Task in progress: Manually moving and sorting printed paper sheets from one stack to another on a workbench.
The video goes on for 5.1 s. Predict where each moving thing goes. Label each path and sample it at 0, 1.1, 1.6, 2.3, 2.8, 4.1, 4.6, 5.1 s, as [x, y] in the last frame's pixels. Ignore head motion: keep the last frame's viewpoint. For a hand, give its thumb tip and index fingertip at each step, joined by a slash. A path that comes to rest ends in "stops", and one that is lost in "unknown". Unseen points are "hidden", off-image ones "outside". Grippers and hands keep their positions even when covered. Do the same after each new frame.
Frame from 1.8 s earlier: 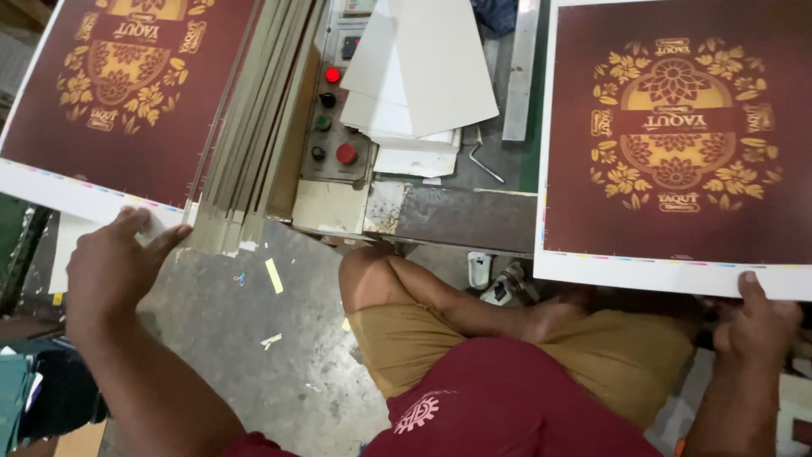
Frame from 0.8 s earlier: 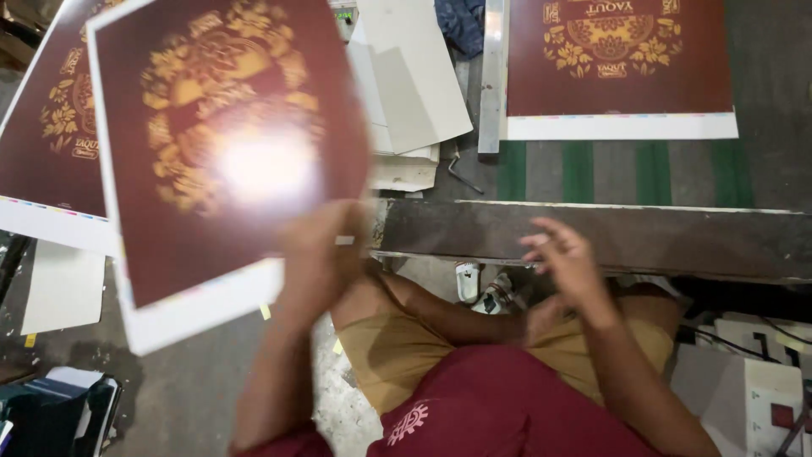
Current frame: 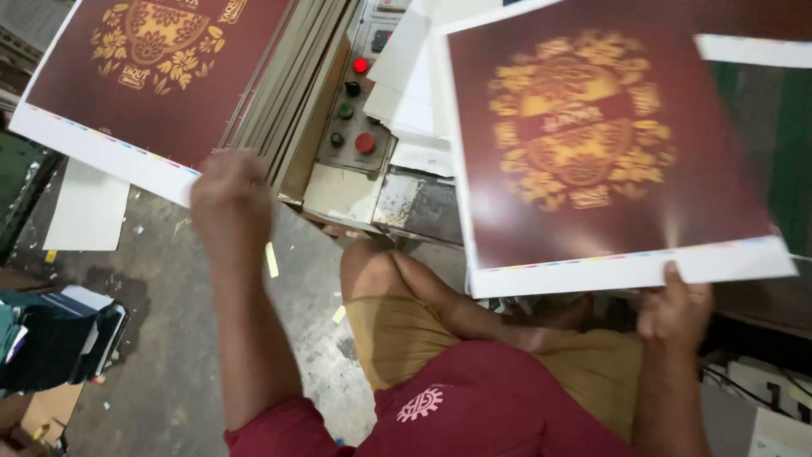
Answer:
maroon and gold printed sheet: [577, 121] [684, 71] [709, 6] [709, 6] hidden hidden hidden hidden
maroon and gold printed sheet: [159, 23] [183, 11] [235, 32] [522, 98] [732, 122] outside outside hidden
maroon and gold printed sheet: hidden hidden [195, 7] [195, 7] [195, 7] [250, 14] outside [734, 39]
left hand: [252, 167]/[257, 166] [152, 196]/[155, 213] [306, 194]/[316, 184] [433, 206]/[431, 192] [247, 194]/[204, 185] [192, 149]/[165, 168] [415, 135]/[432, 132] [557, 230]/[584, 187]
right hand: [669, 262]/[672, 260] [737, 191]/[735, 186] [633, 217]/[636, 202] [622, 256]/[623, 241] [768, 299]/[781, 287] [703, 233]/[704, 217] [560, 225]/[557, 199] [649, 223]/[652, 209]

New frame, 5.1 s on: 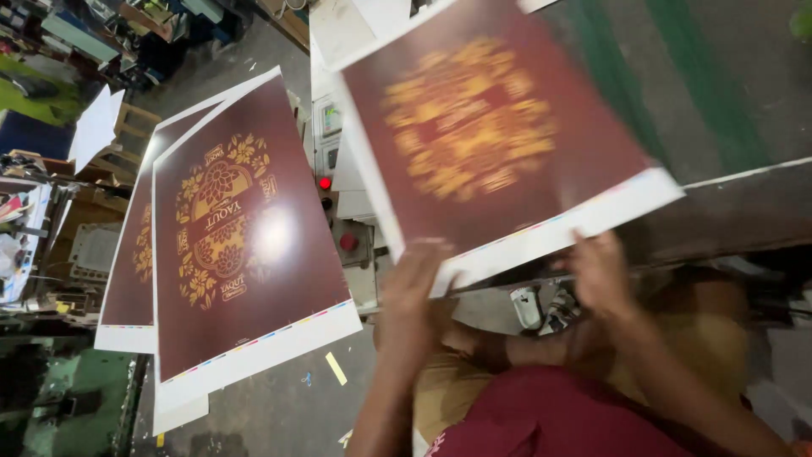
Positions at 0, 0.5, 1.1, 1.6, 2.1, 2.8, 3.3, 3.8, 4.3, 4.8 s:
maroon and gold printed sheet: [469, 117] [570, 84] [489, 26] [489, 26] [489, 26] hidden hidden hidden hidden hidden
maroon and gold printed sheet: [226, 216] [217, 227] [204, 252] [323, 192] [499, 154] [513, 85] [436, 76] [436, 76] [436, 76] hidden
maroon and gold printed sheet: [132, 248] [132, 248] [132, 248] [132, 248] [132, 248] [136, 239] [153, 238] [311, 222] [430, 157] [560, 112]
maroon and gold printed sheet: hidden hidden hidden hidden hidden hidden hidden [160, 278] [160, 278] [240, 236]
left hand: [452, 288]/[449, 248] [306, 359]/[271, 321] [267, 345]/[270, 353] [486, 312]/[470, 281] [204, 353]/[142, 373] [206, 368]/[202, 383] [245, 336]/[238, 351] [477, 282]/[463, 290] [490, 301]/[480, 273] [388, 323]/[379, 296]
right hand: [574, 231]/[573, 217] [671, 179]/[670, 171] [613, 146]/[611, 141] [507, 257]/[501, 254] [707, 246]/[719, 215] [658, 135]/[668, 122] [586, 231]/[586, 213] [478, 310]/[477, 281] [533, 257]/[535, 249] [695, 206]/[701, 192]

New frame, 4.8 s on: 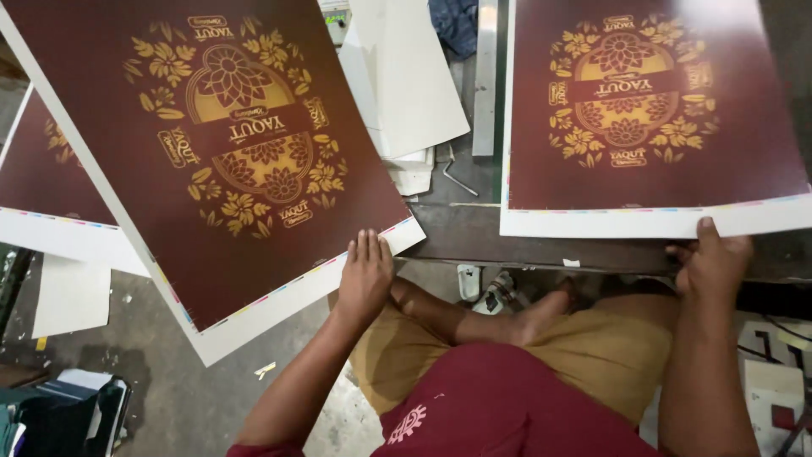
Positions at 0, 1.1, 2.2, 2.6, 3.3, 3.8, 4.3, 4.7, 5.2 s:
maroon and gold printed sheet: [624, 89] [598, 27] hidden hidden hidden hidden hidden hidden hidden
maroon and gold printed sheet: [254, 129] [242, 161] [564, 90] [606, 40] outside outside hidden hidden hidden
maroon and gold printed sheet: hidden hidden [349, 126] [350, 116] [372, 87] [557, 83] [598, 98] [597, 34] outside
maroon and gold printed sheet: hidden hidden [183, 121] [183, 121] [183, 121] [183, 121] [283, 136] stops
left hand: [381, 265]/[377, 236] [388, 277]/[386, 272] [471, 277]/[464, 238] [399, 274]/[398, 245] [403, 241]/[401, 223] [479, 264]/[482, 247] [389, 268]/[386, 250] [384, 249]/[382, 249] [457, 271]/[453, 258]
right hand: [704, 218]/[712, 206] [614, 203]/[620, 186] [633, 209]/[634, 202] [721, 157]/[718, 141] [595, 152]/[595, 142] [633, 231]/[647, 220] [700, 231]/[710, 217] [692, 125]/[688, 126] [538, 228]/[542, 195]

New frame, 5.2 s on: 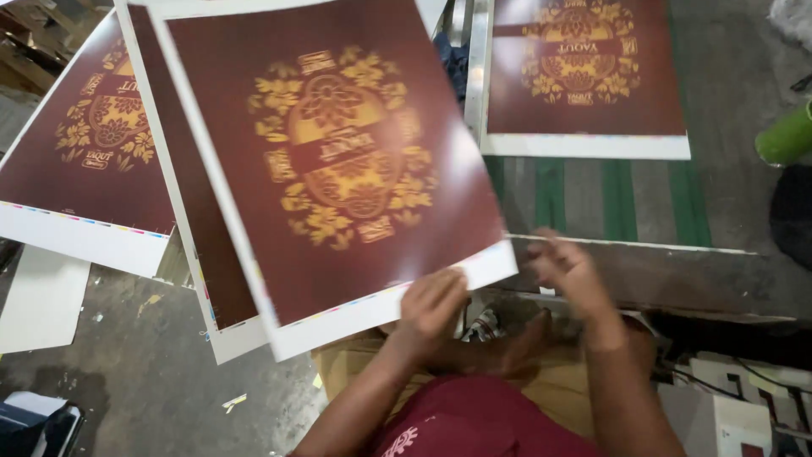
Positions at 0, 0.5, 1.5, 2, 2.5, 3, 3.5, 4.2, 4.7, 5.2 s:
maroon and gold printed sheet: [345, 146] [536, 161] [595, 119] [645, 59] [645, 59] [645, 59] hidden hidden hidden hidden
maroon and gold printed sheet: [197, 203] [197, 203] [338, 162] [380, 123] [544, 155] [624, 179] [589, 137] [605, 90] [605, 90] hidden
maroon and gold printed sheet: hidden hidden hidden hidden [340, 158] [353, 156] [415, 160] [454, 179] [556, 192] [634, 194]
maroon and gold printed sheet: [104, 95] [104, 95] [104, 95] [104, 95] [104, 95] [104, 95] [104, 95] [104, 95] [104, 95] [205, 86]
left hand: [465, 291]/[463, 278] [444, 285]/[445, 270] [399, 294]/[402, 272] [431, 287]/[432, 273] [465, 299]/[461, 275] [394, 273]/[393, 251] [409, 264]/[409, 255] [524, 320]/[523, 299] [206, 238]/[163, 228] [178, 263]/[174, 272]
right hand: [535, 260]/[538, 231] [638, 290]/[647, 275] [680, 221]/[681, 215] [559, 273]/[563, 252] [623, 288]/[621, 277] [735, 332]/[743, 319] [673, 253]/[673, 245] [536, 307]/[534, 293] [697, 316]/[699, 296] [756, 353]/[746, 334]

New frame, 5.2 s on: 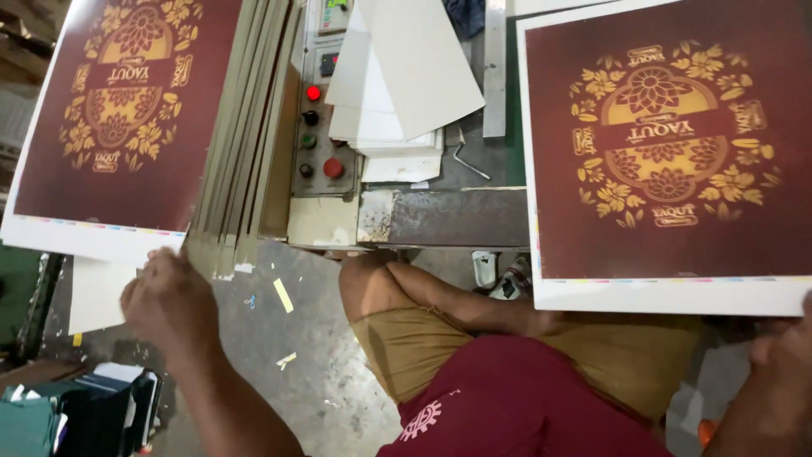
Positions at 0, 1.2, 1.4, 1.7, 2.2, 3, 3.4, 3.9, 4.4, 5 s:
maroon and gold printed sheet: [660, 129] outside outside outside hidden hidden hidden hidden hidden hidden
maroon and gold printed sheet: [127, 76] [367, 144] [417, 131] [505, 123] [637, 122] [641, 62] outside outside outside hidden
maroon and gold printed sheet: hidden [96, 92] [96, 92] [96, 92] [96, 92] [129, 93] [132, 108] [385, 110] [555, 112] [628, 118]
maroon and gold printed sheet: hidden hidden hidden hidden hidden hidden hidden [75, 94] [75, 94] [129, 92]
left hand: [173, 260]/[172, 269] [514, 252]/[498, 257] [557, 269]/[540, 261] [328, 217]/[319, 192] [188, 260]/[143, 259] [136, 250]/[121, 271] [186, 245]/[190, 248] [554, 254]/[535, 239] [213, 230]/[183, 219] [193, 244]/[193, 269]
right hand: [805, 295]/[794, 274] [533, 275]/[534, 235] [523, 274]/[524, 252] [610, 241]/[611, 229] [756, 273]/[771, 249] [689, 171]/[692, 161] [635, 205]/[639, 189] [500, 264]/[499, 243] [670, 241]/[682, 223] [719, 257]/[727, 244]

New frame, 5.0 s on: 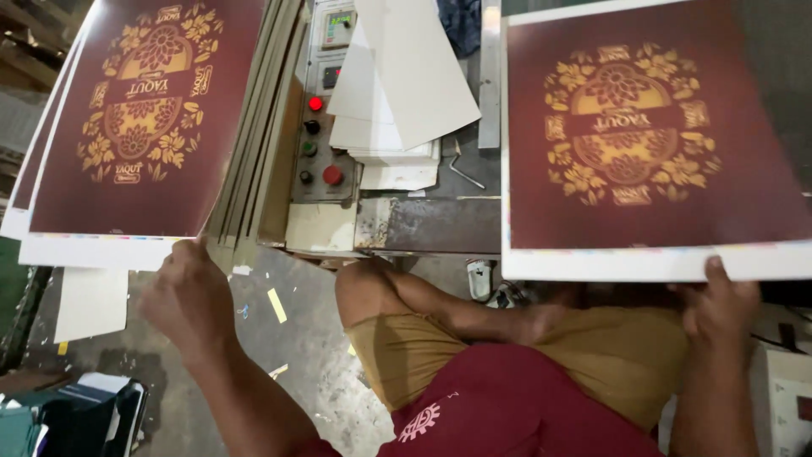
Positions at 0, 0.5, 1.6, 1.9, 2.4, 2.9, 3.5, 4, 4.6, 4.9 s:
maroon and gold printed sheet: [622, 123] [616, 28] outside hidden hidden hidden hidden hidden hidden hidden
maroon and gold printed sheet: [142, 89] [184, 113] [543, 126] [626, 118] [635, 86] outside outside outside hidden hidden
maroon and gold printed sheet: hidden [114, 79] [114, 79] [114, 79] [140, 91] [199, 129] [408, 124] [611, 117] [611, 81] [617, 47]
maroon and gold printed sheet: hidden hidden hidden hidden hidden [138, 71] [138, 71] [138, 71] [137, 89] [144, 85]
left hand: [196, 243]/[195, 268] [259, 227]/[252, 249] [228, 212]/[219, 205] [183, 257]/[147, 266] [95, 261]/[88, 281] [245, 238]/[247, 242] [559, 253]/[545, 227] [193, 235]/[173, 239] [171, 268]/[156, 273] [90, 263]/[94, 282]
right hand: [712, 258]/[720, 245] [689, 150]/[684, 143] [667, 250]/[665, 237] [743, 267]/[739, 253] [686, 210]/[687, 204] [635, 192]/[637, 179] [515, 250]/[519, 234] [708, 247]/[721, 235] [689, 195]/[693, 188] [680, 167]/[678, 161]

